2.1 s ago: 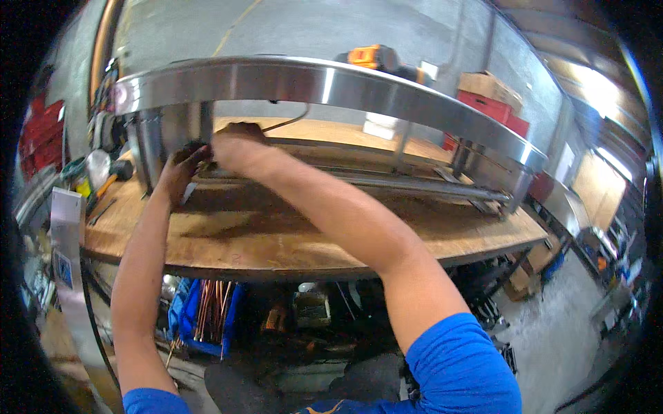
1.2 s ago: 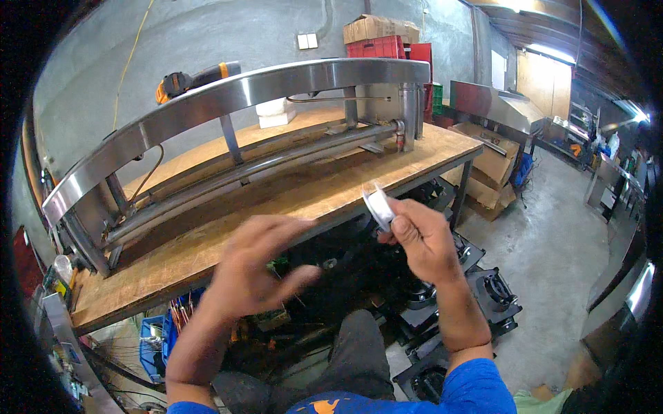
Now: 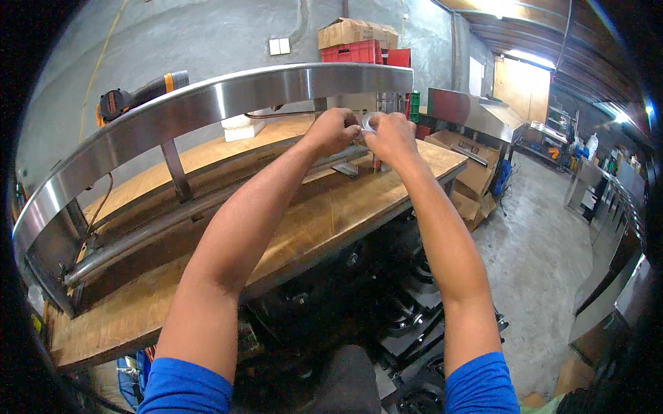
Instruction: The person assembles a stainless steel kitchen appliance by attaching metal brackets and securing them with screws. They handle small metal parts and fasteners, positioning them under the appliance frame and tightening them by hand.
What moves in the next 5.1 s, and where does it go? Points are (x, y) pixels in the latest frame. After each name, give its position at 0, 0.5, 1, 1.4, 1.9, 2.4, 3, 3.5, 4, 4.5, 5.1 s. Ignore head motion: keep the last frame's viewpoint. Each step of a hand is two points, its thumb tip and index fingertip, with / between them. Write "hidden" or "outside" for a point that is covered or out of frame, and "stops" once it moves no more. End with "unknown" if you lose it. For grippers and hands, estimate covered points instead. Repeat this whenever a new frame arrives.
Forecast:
white thread seal tape spool: (370, 123) (356, 120) hidden hidden hidden hidden (364, 132) (358, 130) (334, 131) stops
left hand: (357, 131)/(353, 129) (345, 130)/(344, 132) (347, 133)/(347, 136) (348, 137)/(349, 136) (344, 139)/(339, 139) (349, 138)/(346, 139) (354, 140)/(357, 136) (354, 137)/(354, 122) (340, 122)/(339, 127) (335, 117)/(341, 120) (336, 119)/(338, 120)
right hand: (370, 133)/(372, 119) (359, 128)/(358, 117) (367, 134)/(360, 121) (367, 133)/(357, 127) (367, 133)/(357, 128) (362, 136)/(361, 131) (368, 139)/(360, 123) (366, 137)/(360, 123) (335, 136)/(327, 113) (333, 131)/(330, 116) (344, 136)/(342, 125)

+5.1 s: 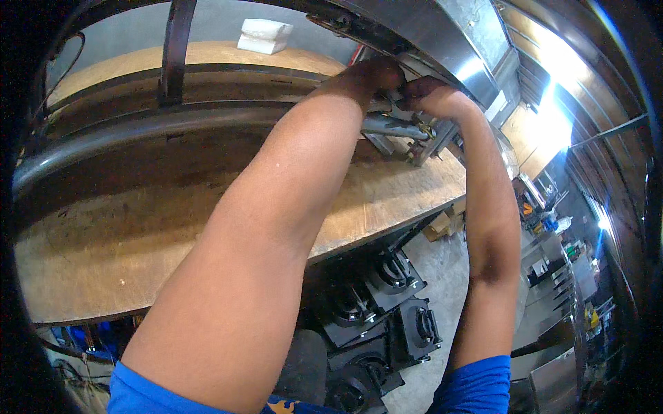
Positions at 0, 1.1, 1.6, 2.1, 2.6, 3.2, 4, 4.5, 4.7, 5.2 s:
white thread seal tape spool: (394, 96) hidden (439, 118) (441, 128) (400, 97) (396, 93) (406, 106) (431, 120) (435, 124) (441, 120)
left hand: (400, 86)/(397, 87) (410, 112)/(411, 110) (410, 118)/(414, 116) (405, 116)/(411, 113) (402, 88)/(397, 86) (399, 80)/(395, 78) (400, 82)/(397, 82) (400, 84)/(397, 85) (410, 96)/(397, 91) (416, 107)/(417, 111)
right hand: (403, 109)/(401, 95) (427, 117)/(433, 116) (446, 125)/(453, 119) (452, 138)/(462, 144) (403, 98)/(405, 99) (405, 96)/(399, 92) (413, 99)/(402, 96) (436, 119)/(436, 118) (439, 132)/(441, 126) (446, 131)/(455, 123)

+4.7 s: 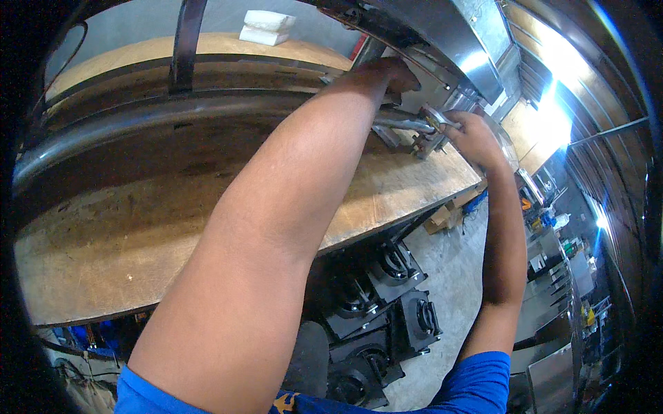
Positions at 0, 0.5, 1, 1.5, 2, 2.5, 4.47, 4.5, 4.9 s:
white thread seal tape spool: (441, 118) (447, 114) (435, 127) (420, 105) (408, 87) (420, 98) hidden hidden hidden
left hand: (417, 90)/(404, 84) (423, 100)/(422, 104) (419, 103)/(421, 98) (411, 78)/(407, 76) (412, 83)/(408, 80) (410, 79)/(407, 76) (415, 104)/(412, 98) (415, 103)/(412, 94) (401, 89)/(398, 85)
right hand: (445, 126)/(447, 120) (452, 125)/(460, 118) (433, 131)/(437, 117) (415, 98)/(406, 86) (417, 90)/(411, 84) (430, 105)/(419, 92) (418, 107)/(421, 110) (416, 105)/(419, 107) (423, 110)/(419, 100)

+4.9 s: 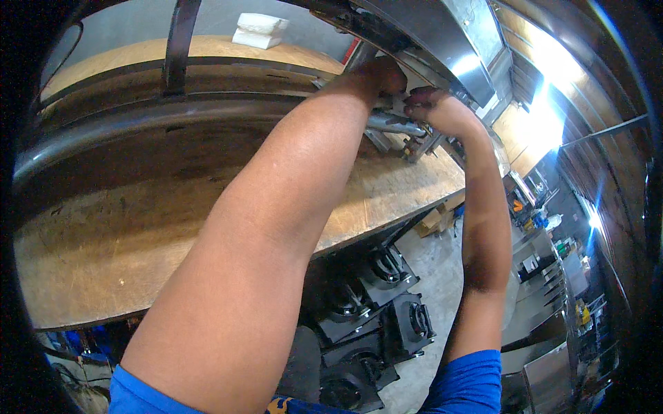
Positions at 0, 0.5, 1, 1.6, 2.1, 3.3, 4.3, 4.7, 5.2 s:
white thread seal tape spool: hidden hidden (409, 160) (435, 164) (460, 168) (367, 345) (261, 398) (234, 387) (229, 375)
left hand: (392, 93)/(389, 89) (404, 89)/(396, 85) (400, 110)/(397, 108) (402, 110)/(397, 110) (406, 110)/(400, 108) (412, 128)/(426, 118) outside/(258, 407) outside/(229, 401) (233, 411)/(230, 389)
right hand: (414, 114)/(410, 104) (411, 104)/(407, 103) (430, 135)/(431, 137) (412, 153)/(410, 149) (453, 140)/(445, 160) (364, 348)/(351, 340) (260, 368)/(255, 363) (219, 357)/(222, 367) (221, 367)/(213, 372)

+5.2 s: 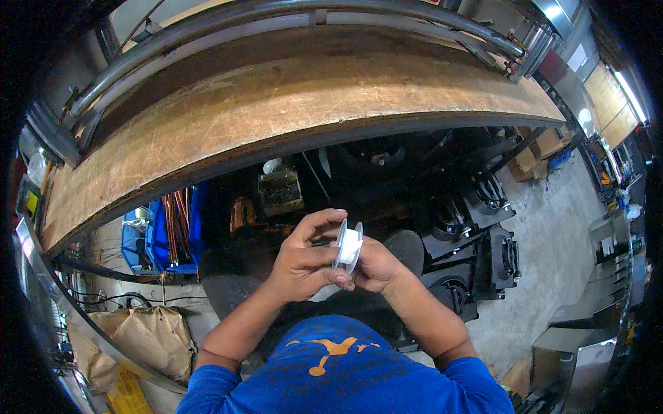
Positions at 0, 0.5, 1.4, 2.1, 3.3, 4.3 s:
white thread seal tape spool: (349, 246) (329, 227) (326, 206) hidden hidden hidden
thin bent copper tube: (153, 10) (153, 10) (153, 10) (153, 10) (121, 11) hidden
left hand: (347, 282)/(349, 258) (331, 258)/(328, 240) (298, 252)/(295, 227) (79, 219)/(78, 196) (73, 47)/(75, 40) unknown
right hand: (340, 241)/(329, 248) (341, 311)/(345, 325) (326, 228)/(322, 195) (280, 199)/(274, 173) (106, 29)/(109, 8) unknown

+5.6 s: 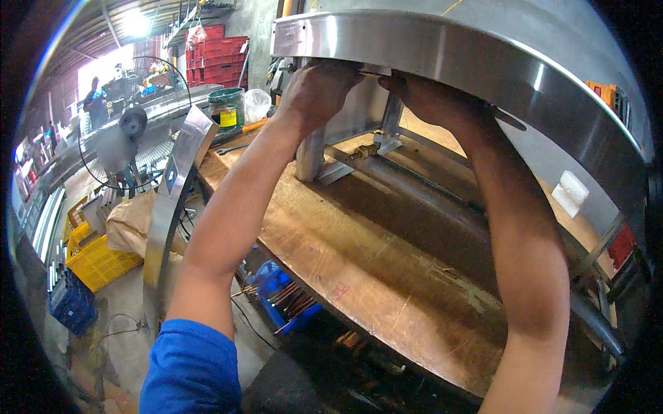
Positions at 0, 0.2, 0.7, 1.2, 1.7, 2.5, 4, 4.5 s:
left hand: (350, 80)/(354, 72) (347, 81)/(351, 72) (369, 81)/(360, 67) (367, 75)/(360, 64) (364, 81)/(356, 75) (366, 81)/(360, 81) (356, 60)/(360, 70) (362, 79)/(361, 76)
right hand: (384, 75)/(392, 59) (382, 74)/(387, 59) (385, 63)/(388, 51) (385, 70)/(389, 59) (384, 68)/(386, 59) (384, 48)/(381, 50) (391, 48)/(389, 43) (387, 52)/(389, 46)

